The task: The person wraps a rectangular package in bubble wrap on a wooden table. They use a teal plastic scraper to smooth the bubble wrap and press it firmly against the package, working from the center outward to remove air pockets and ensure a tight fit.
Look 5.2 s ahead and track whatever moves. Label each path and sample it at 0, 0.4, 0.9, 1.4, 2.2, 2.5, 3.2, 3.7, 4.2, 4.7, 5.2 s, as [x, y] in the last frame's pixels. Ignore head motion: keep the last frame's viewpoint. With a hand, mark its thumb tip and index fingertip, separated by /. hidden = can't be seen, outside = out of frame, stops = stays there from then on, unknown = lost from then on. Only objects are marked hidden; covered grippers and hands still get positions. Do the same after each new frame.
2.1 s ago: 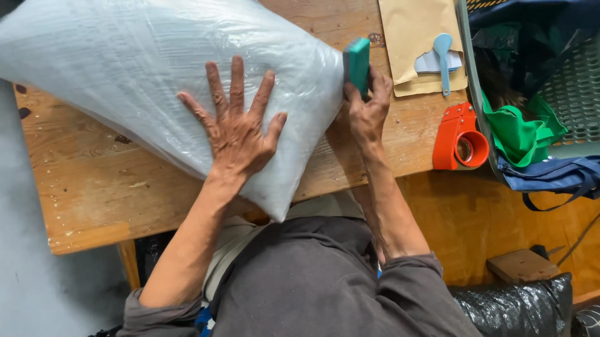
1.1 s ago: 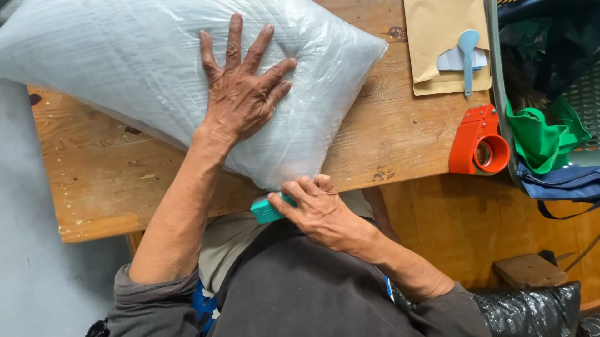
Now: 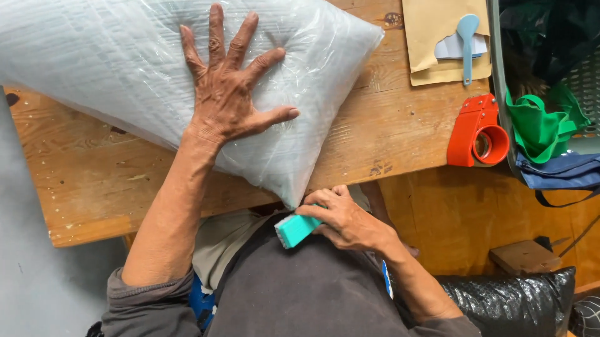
white pillow in clear plastic wrap: [192, 66] [186, 62] [184, 66] [186, 61] [177, 61] [166, 66] [193, 67] [139, 40] [183, 211] [205, 107] [189, 120]
teal plastic scraper: [300, 226] [282, 204] [260, 198] [311, 111] [378, 14] [367, 34] [375, 51] outside [375, 174] [371, 51] outside
left hand: [297, 113]/[284, 53] [296, 112]/[283, 53] [296, 115]/[282, 55] [288, 108]/[281, 53] [292, 124]/[278, 58] [292, 122]/[278, 58] [40, 5]/outside [68, 130]/[41, 108] [95, 142]/[87, 124] [57, 150]/[51, 132] [257, 112]/[203, 46]
right hand: [313, 221]/[299, 205] [307, 205]/[288, 185] [290, 196]/[262, 188] [316, 124]/[324, 95] [385, 25]/[385, 5] [368, 50]/[389, 26] [375, 38]/[366, 33] outside [371, 186]/[359, 143] [364, 65]/[371, 63] [290, 6]/outside

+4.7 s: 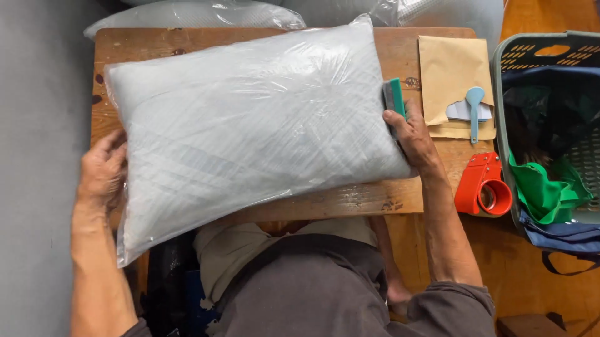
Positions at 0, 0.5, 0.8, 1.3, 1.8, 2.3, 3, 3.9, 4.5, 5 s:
white pillow in clear plastic wrap: [253, 126] [243, 132] [242, 142] [239, 143] [239, 146] [250, 142] [246, 142] [252, 138] [249, 124] [246, 129]
teal plastic scraper: [395, 103] [343, 51] [244, 38] [331, 41] [363, 26] [228, 79] [385, 43] [386, 61] [303, 80] [358, 63]
left hand: [126, 141]/[124, 127] [298, 133]/[267, 79] [309, 173]/[275, 127] [307, 178]/[270, 133] [307, 182]/[267, 138] [299, 179]/[265, 137] [303, 173]/[261, 127] [298, 169]/[240, 118] [262, 162]/[217, 84] [265, 153]/[221, 81]
right hand: [388, 113]/[394, 113] [339, 60]/[363, 26] [256, 63]/[254, 26] [337, 57]/[335, 43] [372, 50]/[367, 17] [248, 108]/[240, 67] [381, 59]/[399, 32] [389, 63]/[390, 60] [302, 102]/[302, 72] [356, 78]/[371, 50]

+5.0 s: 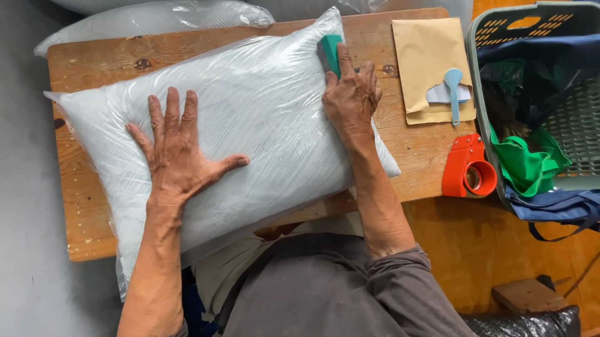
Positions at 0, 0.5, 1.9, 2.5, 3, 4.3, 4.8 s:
white pillow in clear plastic wrap: [223, 139] [222, 143] [223, 132] [228, 128] [218, 134] [219, 117] [218, 119]
teal plastic scraper: [332, 56] [356, 63] [228, 142] [363, 99] [363, 99] [365, 64] [322, 89]
left hand: [246, 161]/[189, 91] [247, 163]/[188, 93] [239, 186]/[206, 96] [241, 183]/[205, 94] [264, 192]/[220, 115] [248, 173]/[199, 93] [248, 180]/[199, 93]
right hand: [332, 72]/[344, 41] [359, 70]/[364, 58] [242, 159]/[234, 129] [368, 105]/[368, 94] [364, 112]/[380, 93] [357, 78]/[373, 58] [315, 107]/[327, 82]

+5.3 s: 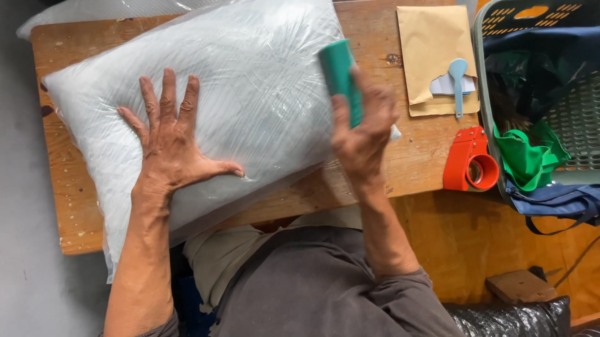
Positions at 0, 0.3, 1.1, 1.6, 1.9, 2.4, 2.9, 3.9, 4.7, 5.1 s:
white pillow in clear plastic wrap: [211, 110] [217, 108] [214, 113] [216, 111] [218, 110] [216, 113] [222, 112] [226, 111] [222, 115] [218, 113]
teal plastic scraper: [341, 79] [247, 141] [357, 101] [322, 115] [357, 99] [400, 98] [290, 148] [319, 145] [374, 101] [423, 125]
left hand: [245, 177]/[193, 79] [244, 177]/[192, 79] [242, 183]/[194, 79] [239, 184]/[193, 79] [241, 186]/[195, 81] [241, 187]/[190, 80] [252, 203]/[219, 106] [248, 206]/[219, 108] [258, 207]/[225, 119] [254, 209]/[225, 123]
right hand: [339, 99]/[357, 73] [253, 157]/[250, 135] [349, 118]/[372, 93] [315, 133]/[326, 109] [352, 114]/[366, 90] [399, 109]/[414, 91] [292, 164]/[310, 137] [320, 157]/[343, 132] [379, 111]/[377, 85] [414, 133]/[440, 113]

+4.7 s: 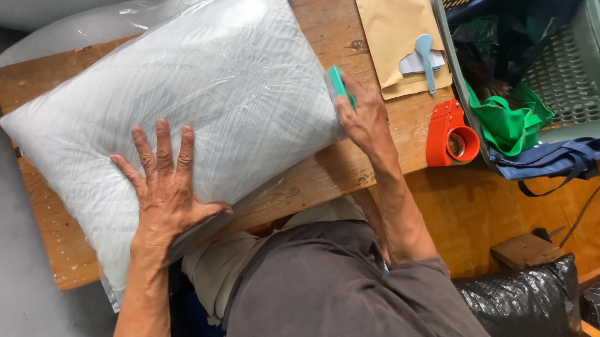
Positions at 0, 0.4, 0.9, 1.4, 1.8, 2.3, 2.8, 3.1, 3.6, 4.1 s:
white pillow in clear plastic wrap: [183, 126] [179, 124] [176, 124] [173, 128] [195, 121] [195, 121] [209, 115] [208, 113] [202, 111] [206, 114]
teal plastic scraper: [339, 88] [390, 105] [160, 169] [343, 68] [360, 79] [192, 125] [190, 88] [58, 147] [117, 122] [103, 151]
left hand: [238, 212]/[188, 129] [236, 214]/[187, 134] [214, 213]/[117, 155] [74, 221]/[70, 187] [89, 184]/[34, 175] [217, 132]/[175, 111] [207, 104]/[171, 72] [76, 156]/[45, 146] [148, 133]/[84, 122] [133, 159]/[76, 141]
right hand: [345, 98]/[340, 72] [383, 115]/[406, 90] [176, 189]/[164, 153] [350, 70]/[347, 56] [354, 92]/[374, 71] [213, 170]/[220, 115] [263, 55]/[261, 30] [259, 65]/[255, 40] [267, 62]/[263, 39] [263, 67]/[259, 43]

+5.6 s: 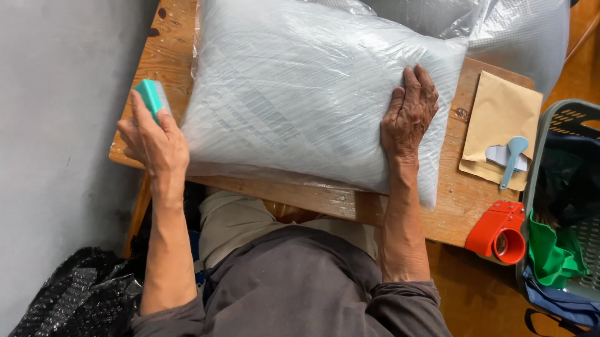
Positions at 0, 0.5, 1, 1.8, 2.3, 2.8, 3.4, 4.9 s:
teal plastic scraper: [153, 101] [336, 140] [176, 117] [206, 125] [200, 147] [270, 155] [299, 63] [233, 1]
left hand: [169, 112]/[145, 92] [329, 151]/[334, 131] [172, 122]/[165, 108] [222, 138]/[195, 114] [225, 162]/[182, 145] [273, 166]/[250, 150] [303, 82]/[277, 44] [253, 38]/outside
right hand: [399, 88]/[406, 69] [402, 85]/[409, 66] [398, 85]/[406, 65] [401, 83]/[407, 64] [403, 84]/[409, 65] [403, 83]/[410, 63] [402, 86]/[411, 66] [412, 119]/[461, 94]

